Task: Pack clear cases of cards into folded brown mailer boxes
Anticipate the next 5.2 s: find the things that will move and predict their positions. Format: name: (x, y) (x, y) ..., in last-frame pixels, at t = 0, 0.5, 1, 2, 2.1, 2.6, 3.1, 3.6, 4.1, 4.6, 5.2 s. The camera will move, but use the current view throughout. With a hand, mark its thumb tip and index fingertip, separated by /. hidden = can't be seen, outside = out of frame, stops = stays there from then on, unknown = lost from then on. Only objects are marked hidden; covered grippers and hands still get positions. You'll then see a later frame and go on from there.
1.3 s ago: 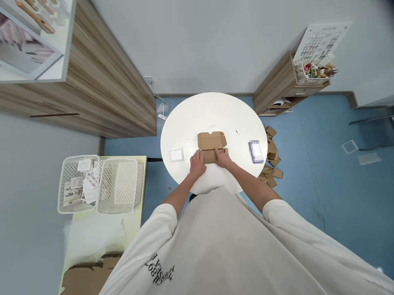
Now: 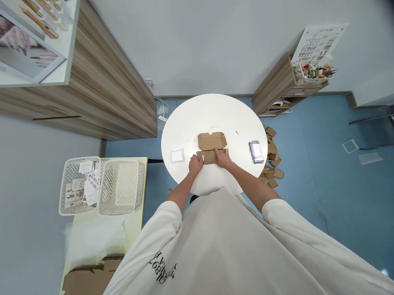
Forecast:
left hand: (201, 160)/(198, 159) (198, 159)/(198, 160) (208, 162)/(206, 160) (204, 164)/(205, 161) (205, 164)/(205, 161) (207, 163)/(209, 151) stops
right hand: (216, 162)/(216, 147) (216, 162)/(216, 148) (215, 162)/(216, 148) (216, 163)/(215, 148) (216, 163)/(215, 148) (215, 162)/(216, 148) (228, 164)/(228, 154) (225, 155)/(230, 154) (224, 157)/(225, 156) (224, 158)/(223, 157) (220, 163)/(218, 151)

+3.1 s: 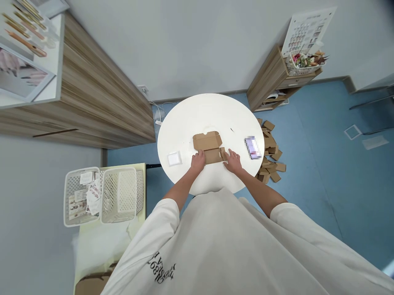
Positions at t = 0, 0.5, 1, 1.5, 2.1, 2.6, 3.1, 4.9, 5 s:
clear case of white cards: (174, 158) (174, 158) (174, 158) (174, 158) (174, 158) (174, 158) (175, 157) (210, 157) (210, 157)
left hand: (204, 163)/(205, 152) (204, 164)/(205, 152) (203, 164)/(205, 152) (203, 164)/(205, 152) (203, 164)/(205, 152) (190, 157)/(189, 150) (176, 160)/(169, 160) unknown
right hand: (225, 162)/(225, 152) (221, 154)/(226, 152) (221, 156)/(222, 155) (220, 156)/(220, 155) (217, 162)/(214, 150) (218, 162)/(214, 150) (217, 162)/(214, 150) (218, 162)/(214, 157) (218, 162)/(214, 156)

